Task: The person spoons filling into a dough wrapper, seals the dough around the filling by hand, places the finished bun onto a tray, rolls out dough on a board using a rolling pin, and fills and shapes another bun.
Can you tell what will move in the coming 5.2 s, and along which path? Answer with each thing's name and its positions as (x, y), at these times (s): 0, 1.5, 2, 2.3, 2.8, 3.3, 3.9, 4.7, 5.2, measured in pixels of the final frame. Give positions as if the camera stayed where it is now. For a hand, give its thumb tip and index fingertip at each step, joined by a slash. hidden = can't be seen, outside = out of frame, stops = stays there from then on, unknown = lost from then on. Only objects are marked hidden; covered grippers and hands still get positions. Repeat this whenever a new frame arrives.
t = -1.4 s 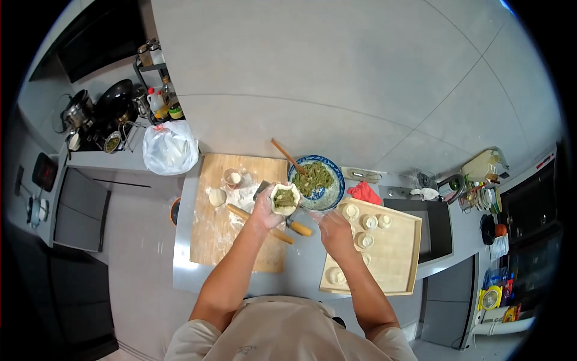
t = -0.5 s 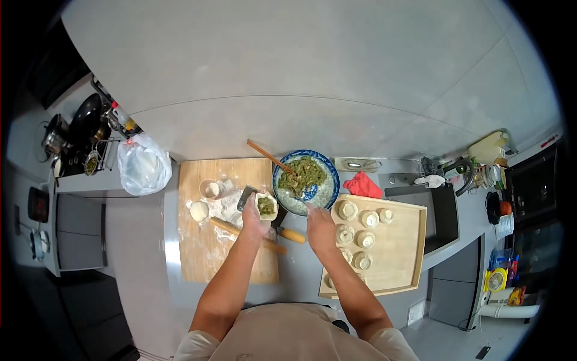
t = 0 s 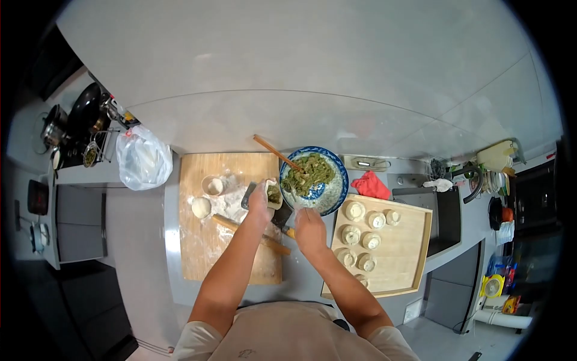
dough wrapper with green filling (bun): (273, 194) (238, 236) (259, 238) (275, 228) (277, 208) (278, 210) (247, 272) (184, 311) (186, 311)
metal spoon: (295, 199) (266, 240) (292, 235) (302, 233) (315, 202) (303, 200) stops
left hand: (264, 181)/(274, 180) (214, 219)/(230, 218) (241, 222)/(254, 219) (265, 212)/(275, 211) (264, 193)/(274, 192) (262, 196)/(274, 194) (241, 274)/(236, 250) (182, 312)/(177, 300) (186, 309)/(185, 301)
right hand: (301, 221)/(298, 208) (292, 284)/(285, 271) (319, 275)/(314, 264) (329, 264)/(322, 256) (331, 221)/(329, 214) (314, 224)/(313, 218) (261, 278)/(267, 266) (197, 313)/(199, 307) (197, 315)/(197, 306)

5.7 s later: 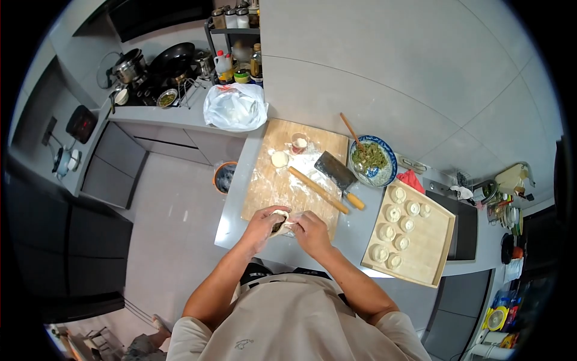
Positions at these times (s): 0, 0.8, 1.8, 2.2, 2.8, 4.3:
dough wrapper with green filling (bun): (281, 222) (277, 210) (283, 211) (282, 212) (285, 217) (285, 205)
left hand: (282, 217)/(290, 213) (279, 210)/(280, 198) (282, 208)/(287, 198) (283, 213)/(286, 202) (285, 214)/(292, 206) (286, 210)/(297, 200)

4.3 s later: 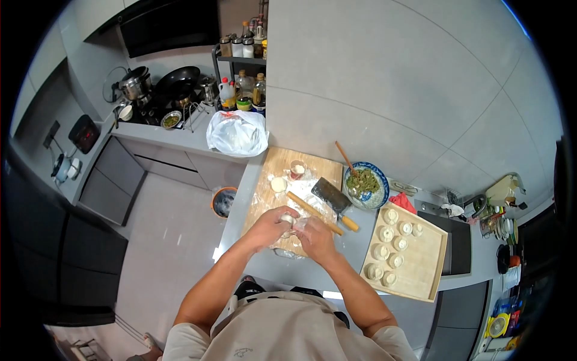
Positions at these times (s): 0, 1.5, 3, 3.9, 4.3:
dough wrapper with green filling (bun): (288, 223) (288, 218) (282, 221) (285, 211) (287, 215)
left hand: (288, 227)/(298, 219) (283, 199)/(295, 208) (267, 200)/(287, 205) (269, 198)/(285, 198) (273, 194)/(291, 202)
right hand: (296, 231)/(294, 224) (294, 224)/(292, 214) (288, 233)/(287, 218) (297, 222)/(299, 213) (297, 219)/(297, 208)

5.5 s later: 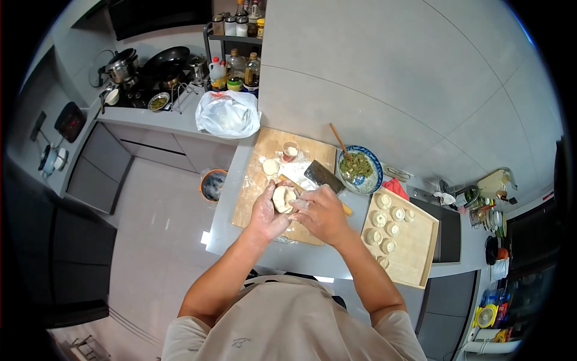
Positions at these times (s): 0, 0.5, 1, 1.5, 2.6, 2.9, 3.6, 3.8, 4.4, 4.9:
dough wrapper with green filling (bun): (284, 199) (285, 196) (288, 196) (294, 202) (293, 188) (293, 189) (285, 190) (286, 193) (287, 199) (287, 203)
left hand: (273, 182)/(287, 184) (269, 182)/(285, 180) (271, 183)/(285, 179) (285, 184)/(299, 183) (278, 177)/(290, 174) (281, 178)/(290, 176) (274, 175)/(285, 169) (270, 178)/(284, 170) (272, 179)/(285, 184) (280, 183)/(288, 188)
right hand: (296, 216)/(294, 206) (296, 208)/(298, 199) (299, 208)/(300, 195) (308, 216)/(301, 208) (301, 203)/(303, 194) (298, 201)/(299, 192) (299, 199)/(304, 195) (299, 200)/(304, 196) (298, 205)/(303, 201) (300, 208)/(301, 199)

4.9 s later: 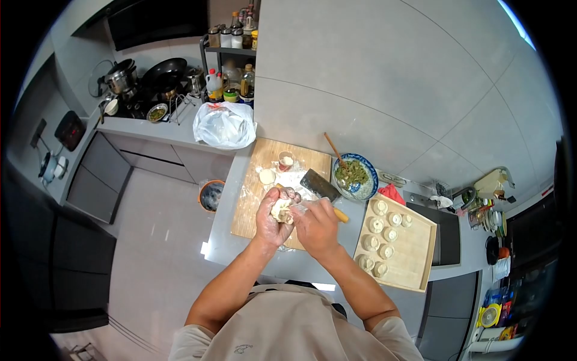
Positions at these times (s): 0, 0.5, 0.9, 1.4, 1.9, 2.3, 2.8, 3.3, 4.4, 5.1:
dough wrapper with green filling (bun): (281, 209) (283, 211) (280, 212) (283, 215) (276, 205) (277, 204) (278, 203) (282, 204) (275, 191) (277, 180)
left hand: (274, 190)/(282, 195) (276, 190)/(285, 198) (274, 192)/(284, 196) (277, 191)/(286, 192) (263, 188)/(275, 193) (263, 188)/(275, 192) (265, 189)/(277, 190) (267, 191)/(279, 192) (264, 178)/(276, 179) (268, 172)/(276, 173)
right hand: (294, 214)/(294, 205) (292, 215)/(293, 205) (293, 214)/(287, 203) (292, 215)/(288, 207) (287, 218)/(288, 210) (288, 219)/(287, 212) (286, 216)/(288, 210) (285, 212)/(290, 207) (291, 180)/(290, 177) (278, 179)/(286, 184)

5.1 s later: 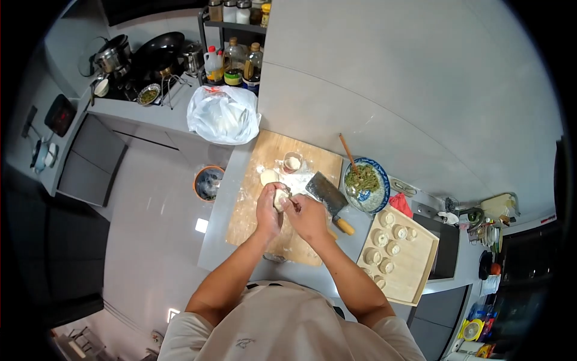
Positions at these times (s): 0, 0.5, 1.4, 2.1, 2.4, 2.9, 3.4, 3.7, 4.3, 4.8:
dough wrapper with green filling (bun): (281, 199) (270, 224) (277, 235) (274, 234) (285, 227) (286, 225) (283, 234) (282, 241) stops
left hand: (271, 187)/(281, 189) (260, 207)/(269, 207) (267, 212)/(276, 215) (263, 210)/(270, 214) (276, 204)/(285, 209) (280, 202)/(289, 205) (276, 209)/(283, 215) (271, 215)/(279, 223) (264, 219)/(276, 227) (269, 221)/(276, 224)
right hand: (284, 202)/(292, 206) (283, 235)/(288, 231) (283, 253)/(282, 246) (289, 251)/(289, 243) (298, 239)/(296, 233) (304, 238)/(302, 231) (297, 255)/(295, 248) (293, 257)/(294, 255) (288, 259)/(288, 257) (293, 255)/(295, 251)

